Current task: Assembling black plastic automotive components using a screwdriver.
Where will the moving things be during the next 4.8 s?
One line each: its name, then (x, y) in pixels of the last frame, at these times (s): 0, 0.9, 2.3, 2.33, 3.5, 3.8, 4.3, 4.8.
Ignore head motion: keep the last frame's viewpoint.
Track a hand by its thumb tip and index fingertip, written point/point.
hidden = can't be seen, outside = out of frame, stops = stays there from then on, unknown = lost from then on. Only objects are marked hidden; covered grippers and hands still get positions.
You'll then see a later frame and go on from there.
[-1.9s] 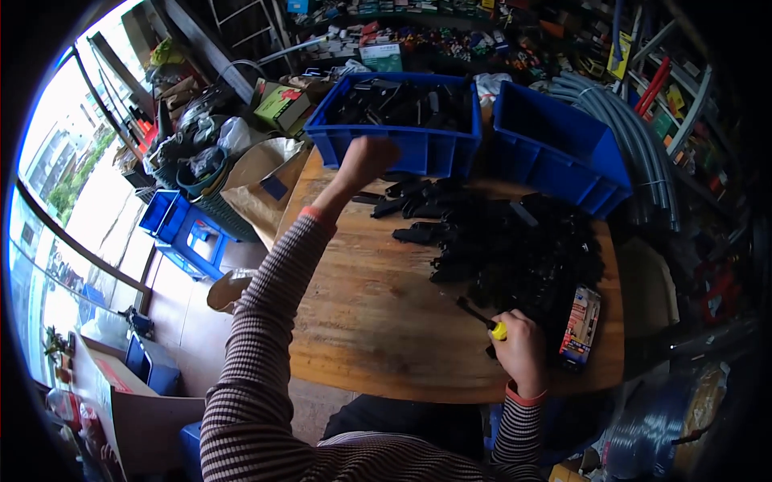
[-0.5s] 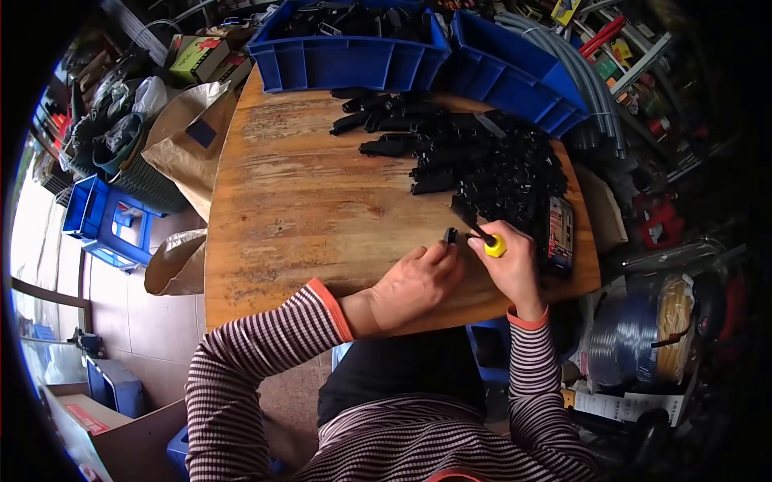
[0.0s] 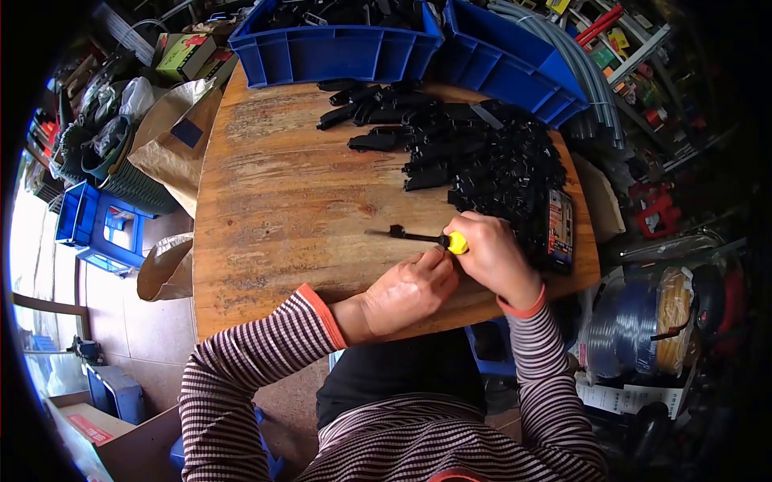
yellow-handled screwdriver: (452, 242) (584, 248) (489, 242) (489, 242) (494, 272) (484, 270) (489, 270) (477, 258)
black plastic component: (442, 249) (445, 256) (438, 257) (442, 263) (425, 287) (429, 301) (431, 295) (443, 313)
black plastic component: (427, 180) (427, 180) hidden hidden (446, 266) (432, 261) (426, 248) (447, 258)
left hand: (425, 295)/(449, 270) (432, 265)/(454, 254) (418, 251)/(441, 240) (422, 257)/(444, 246) (407, 282)/(440, 262) (415, 291)/(449, 273) (415, 286)/(435, 271) (431, 295)/(449, 279)
right hand: (456, 239)/(455, 230) (575, 243)/(577, 239) (490, 248)/(495, 237) (490, 249)/(495, 238) (477, 275)/(483, 262) (470, 270)/(476, 258) (473, 272)/(480, 261) (467, 254)/(470, 243)

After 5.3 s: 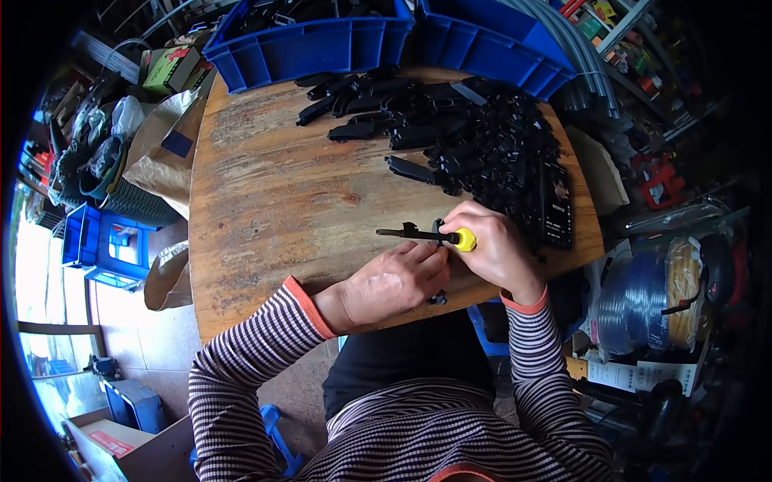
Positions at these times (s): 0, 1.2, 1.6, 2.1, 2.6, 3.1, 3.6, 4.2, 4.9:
yellow-handled screwdriver: (460, 239) (474, 236) (500, 231) (476, 226) (467, 230) (569, 198) (533, 220) (487, 266) (509, 260)
black plastic component: (410, 170) (410, 168) (428, 236) (438, 246) (437, 237) (437, 235) (437, 243) (237, 20) hidden
black plastic component: (352, 131) (352, 131) (352, 131) (352, 131) (352, 131) (352, 131) (352, 131) (352, 131) (372, 155)
left hand: (423, 287)/(441, 268) (399, 174)/(405, 159) (428, 243)/(427, 222) (420, 278)/(421, 249) (427, 298)/(440, 274) (422, 291)/(442, 270) (425, 268)/(448, 248) (247, 5)/(245, 8) (341, 165)/(370, 150)
right hand: (454, 233)/(450, 225) (473, 239)/(475, 226) (478, 233)/(485, 219) (456, 224)/(464, 213) (455, 214)/(456, 210) (535, 170)/(534, 172) (506, 215)/(511, 211) (483, 266)/(488, 252) (498, 258)/(507, 249)

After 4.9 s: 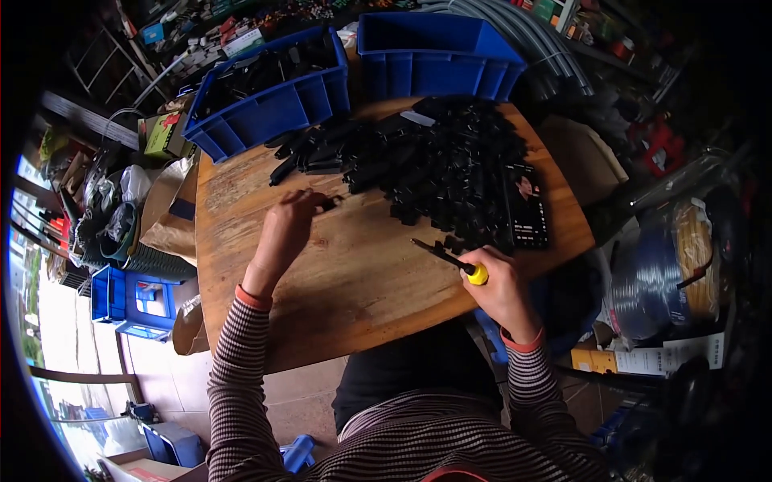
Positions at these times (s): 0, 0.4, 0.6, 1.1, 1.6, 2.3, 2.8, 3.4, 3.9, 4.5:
yellow-handled screwdriver: (473, 272) (447, 246) (439, 238) (411, 244) (392, 200) (463, 243) (453, 249) (435, 247) (432, 258) (412, 218)
black plastic component: (326, 204) (396, 273) (385, 255) (384, 252) (397, 266) hidden hidden hidden hidden hidden
black plastic component: hidden hidden hidden hidden hidden (368, 178) (368, 251) (405, 266) (412, 268) (414, 272)
left hand: (307, 216)/(328, 197) (386, 260)/(415, 243) (388, 296)/(410, 274) (394, 300)/(405, 280) (395, 298)/(406, 279) (368, 190)/(370, 170) (380, 255)/(373, 249) (377, 314)/(402, 290) (405, 317)/(423, 286) (406, 323)/(423, 293)
right hand: (463, 272)/(468, 262) (425, 248)/(431, 239) (419, 238)/(421, 229) (409, 240)/(401, 232) (376, 204)/(382, 198) (454, 248)/(460, 237) (444, 252)/(454, 238) (416, 250)/(421, 240) (427, 257)/(423, 248) (402, 219)/(407, 218)

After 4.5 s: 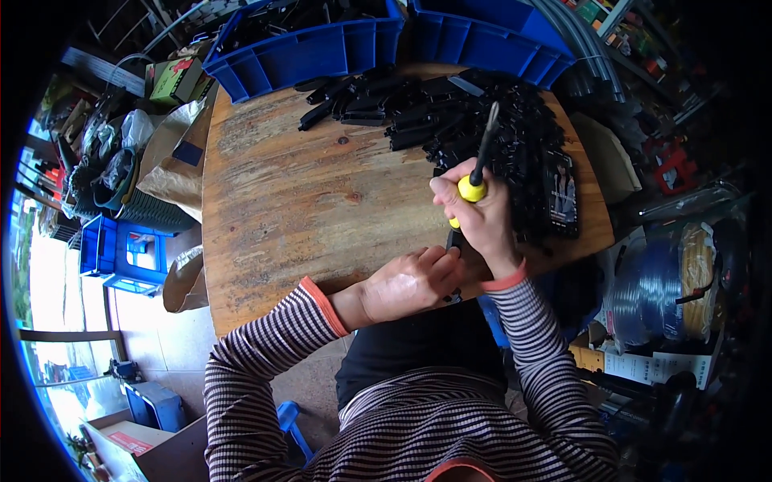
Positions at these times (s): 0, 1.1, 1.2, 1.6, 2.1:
yellow-handled screwdriver: (473, 184) (548, 239) (537, 234) (519, 234) (527, 231)
black plastic component: (454, 242) (426, 192) (409, 155) hidden hidden
left hand: (437, 296)/(460, 266) (422, 198)/(436, 175) (410, 158)/(415, 138) (404, 127)/(405, 111) (403, 226)/(416, 209)
right hand: (463, 184)/(467, 184) (533, 242)/(540, 235) (525, 238)/(533, 228) (510, 235)/(520, 223) (513, 233)/(524, 224)

